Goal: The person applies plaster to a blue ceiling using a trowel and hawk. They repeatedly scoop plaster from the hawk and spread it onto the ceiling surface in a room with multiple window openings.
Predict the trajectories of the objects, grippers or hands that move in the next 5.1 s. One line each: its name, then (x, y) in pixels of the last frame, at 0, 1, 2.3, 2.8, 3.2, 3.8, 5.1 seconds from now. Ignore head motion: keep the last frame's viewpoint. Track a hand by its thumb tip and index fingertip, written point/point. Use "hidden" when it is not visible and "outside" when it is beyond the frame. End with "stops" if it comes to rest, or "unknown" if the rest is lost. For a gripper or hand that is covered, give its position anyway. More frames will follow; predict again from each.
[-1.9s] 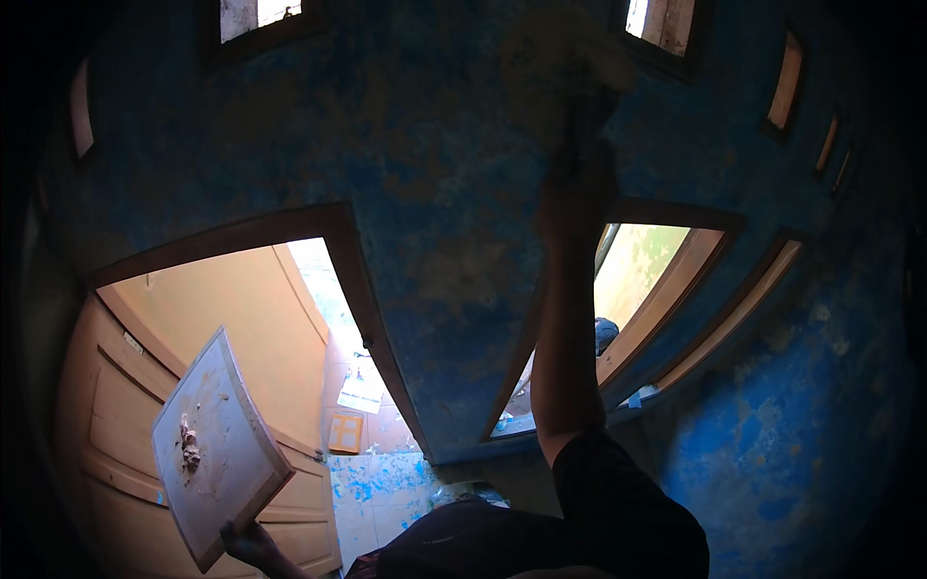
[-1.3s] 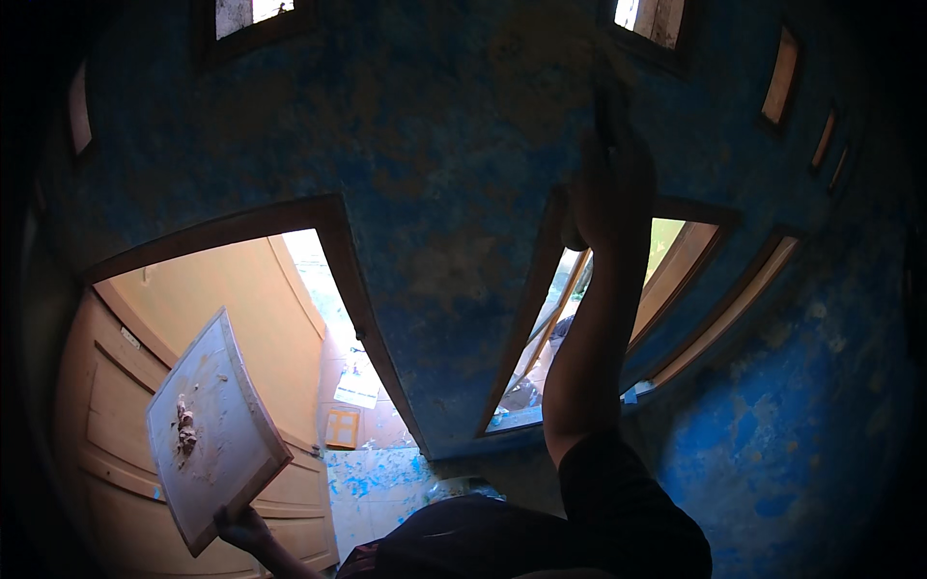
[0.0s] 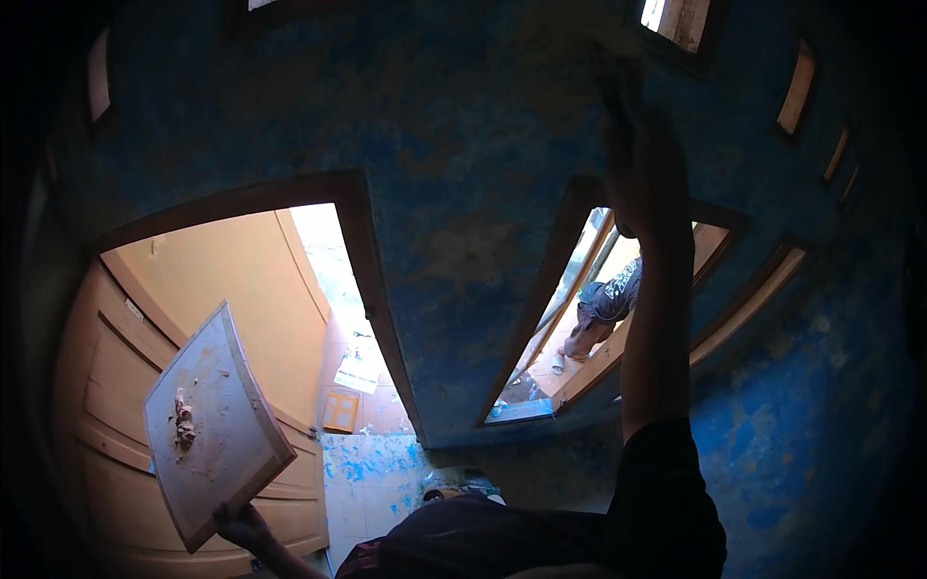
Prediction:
putty knife (trowel): (620, 109) (668, 92) (697, 133) (692, 186) (638, 55) (703, 67) (629, 180)
right hand: (612, 123)/(625, 93) (681, 125)/(679, 92) (704, 168)/(709, 138) (701, 227)/(718, 212) (658, 104)/(660, 69) (733, 135)/(739, 99) (622, 222)/(633, 188)

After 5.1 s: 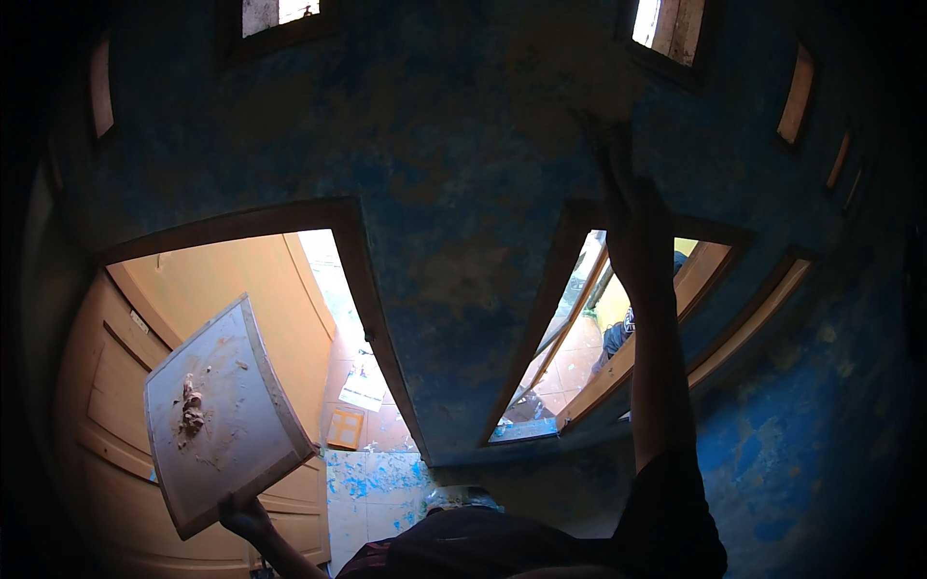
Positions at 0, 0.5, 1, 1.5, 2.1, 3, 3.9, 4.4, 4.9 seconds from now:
white square plaster board (hawk): (223, 415) (222, 413) (223, 409) (221, 413) (220, 416) (244, 466) (268, 480) stops
putty knife (trowel): (613, 162) (617, 127) (622, 134) (620, 169) (611, 238) (316, 433) (361, 420) (363, 437) (371, 438)
left hand: (223, 495)/(215, 476) (219, 494)/(210, 473) (219, 489)/(210, 469) (217, 491)/(211, 472) (218, 492)/(209, 469) (212, 530)/(207, 507) (210, 525)/(211, 506) stops
right hand: (610, 199)/(617, 169) (607, 153)/(628, 152) (611, 152)/(629, 136) (617, 206)/(622, 191) (605, 246)/(596, 242) (352, 453)/(324, 432) (390, 400)/(354, 395) (387, 409)/(351, 413) (393, 410)/(360, 415)

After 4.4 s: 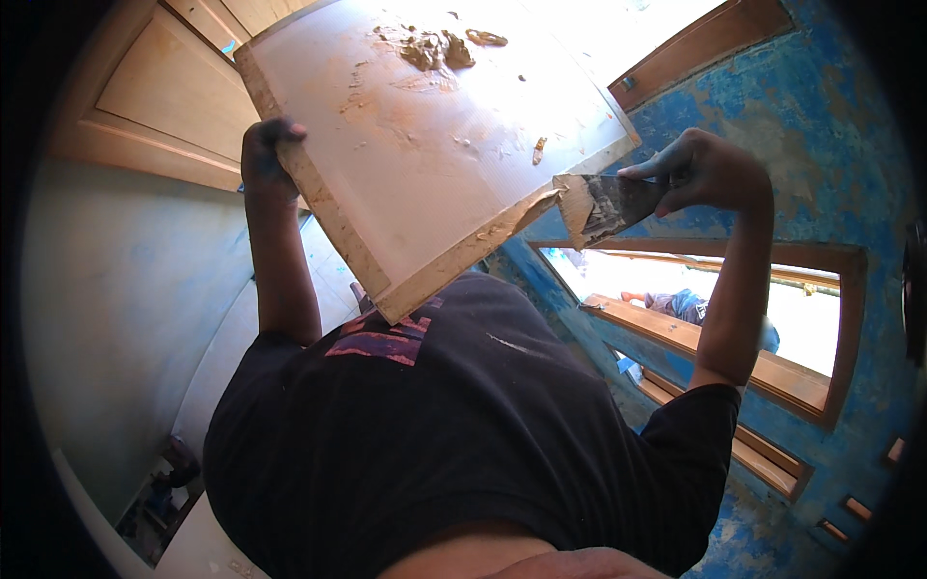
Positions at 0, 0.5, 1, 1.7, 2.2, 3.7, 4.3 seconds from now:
white square plaster board (hawk): (432, 130) (431, 135) (428, 133) (425, 126) (421, 121) (455, 69) (453, 74)
putty knife (trowel): (617, 201) (607, 202) (594, 208) (577, 222) (549, 237) (821, 402) (869, 385)
left hand: (296, 129)/(312, 104) (296, 125)/(312, 106) (298, 126)/(314, 102) (303, 116)/(320, 95) (314, 119)/(328, 102) (342, 151)/(359, 113) (364, 147)/(367, 109)
right hand: (670, 212)/(637, 174) (657, 211)/(625, 177) (644, 214)/(612, 180) (632, 228)/(599, 195) (608, 243)/(580, 202) (805, 407)/(805, 391) (852, 383)/(855, 380)

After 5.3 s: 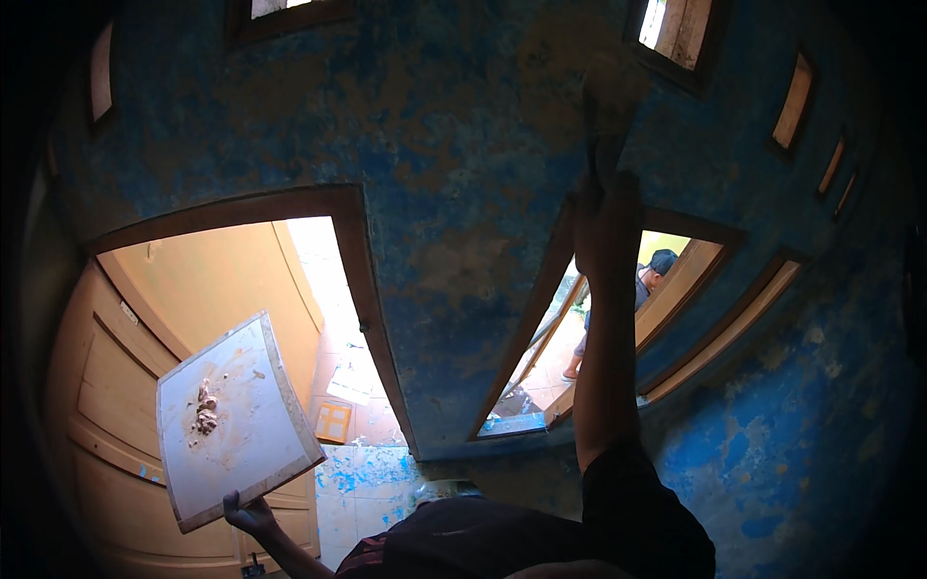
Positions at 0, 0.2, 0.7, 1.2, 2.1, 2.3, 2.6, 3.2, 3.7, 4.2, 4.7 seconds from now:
putty knife (trowel): (601, 142) (622, 169) (611, 155) (612, 123) (622, 149) (618, 128) (626, 148) (656, 175) (659, 145) (658, 105) (618, 90)
right hand: (592, 179)/(607, 165) (609, 203)/(626, 189) (606, 190)/(623, 180) (604, 182)/(616, 168) (616, 191)/(628, 183) (602, 183)/(618, 175) (616, 187)/(633, 159) (655, 218)/(654, 182) (685, 184)/(673, 153) (695, 139)/(696, 117) (682, 118)/(682, 98)

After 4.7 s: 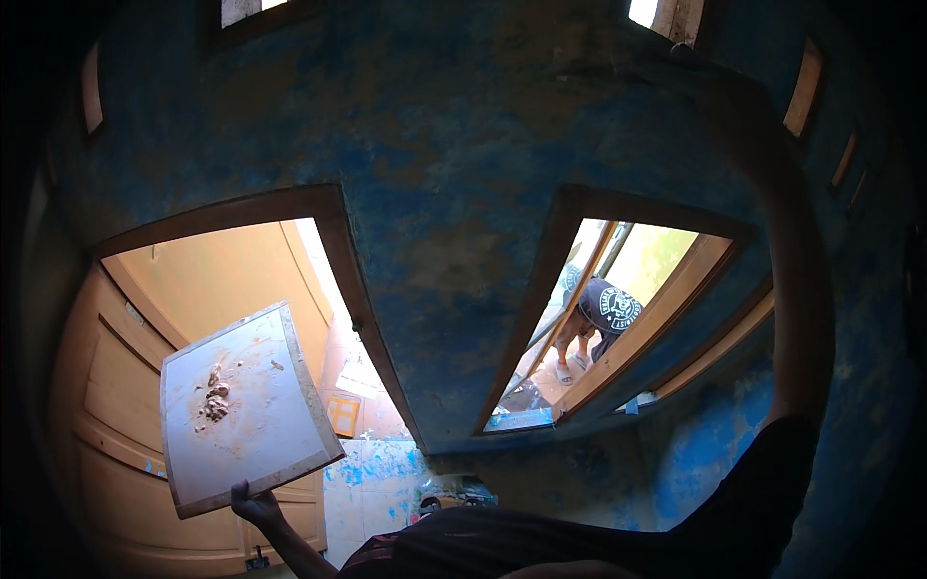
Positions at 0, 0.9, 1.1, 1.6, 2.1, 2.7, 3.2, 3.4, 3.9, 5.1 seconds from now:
putty knife (trowel): (632, 74) (685, 113) (696, 130) (630, 68) (694, 164) (673, 111) (617, 81) (622, 85) (615, 51) (672, 84)
right hand: (691, 99)/(691, 81) (718, 141)/(710, 123) (735, 155)/(731, 135) (687, 98)/(683, 81) (719, 205)/(727, 181) (701, 137)/(694, 115) (655, 117)/(647, 94) (672, 138)/(670, 115) (663, 98)/(666, 70) (704, 117)/(713, 99)

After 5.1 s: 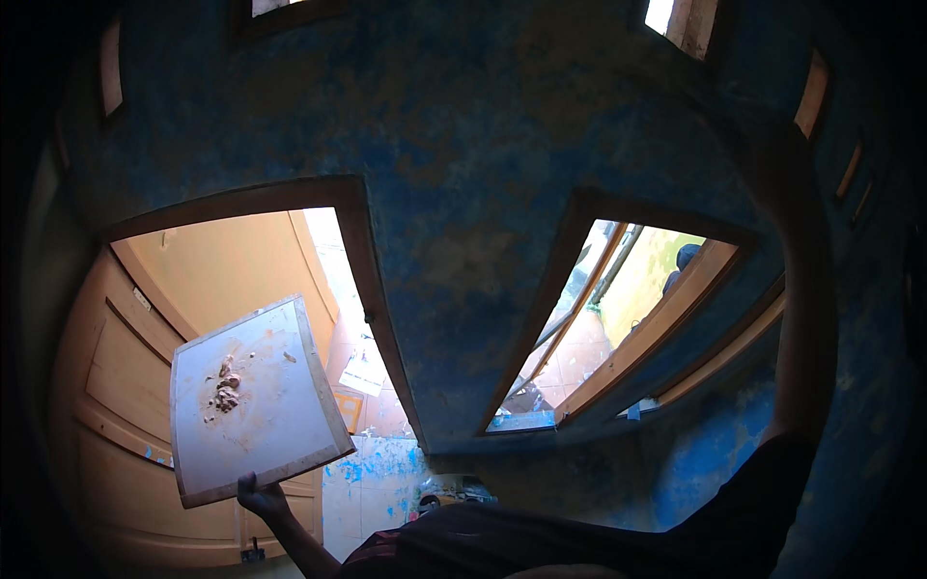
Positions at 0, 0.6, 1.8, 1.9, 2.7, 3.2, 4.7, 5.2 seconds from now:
putty knife (trowel): (688, 98) (691, 131) (704, 155) (705, 153) (740, 187) (712, 165) (676, 100) (695, 140)
right hand: (718, 131)/(727, 114) (723, 161)/(727, 140) (728, 183)/(732, 164) (730, 191)/(737, 175) (733, 197)/(754, 196) (725, 194)/(735, 209) (682, 143)/(683, 139) (693, 174)/(696, 156)

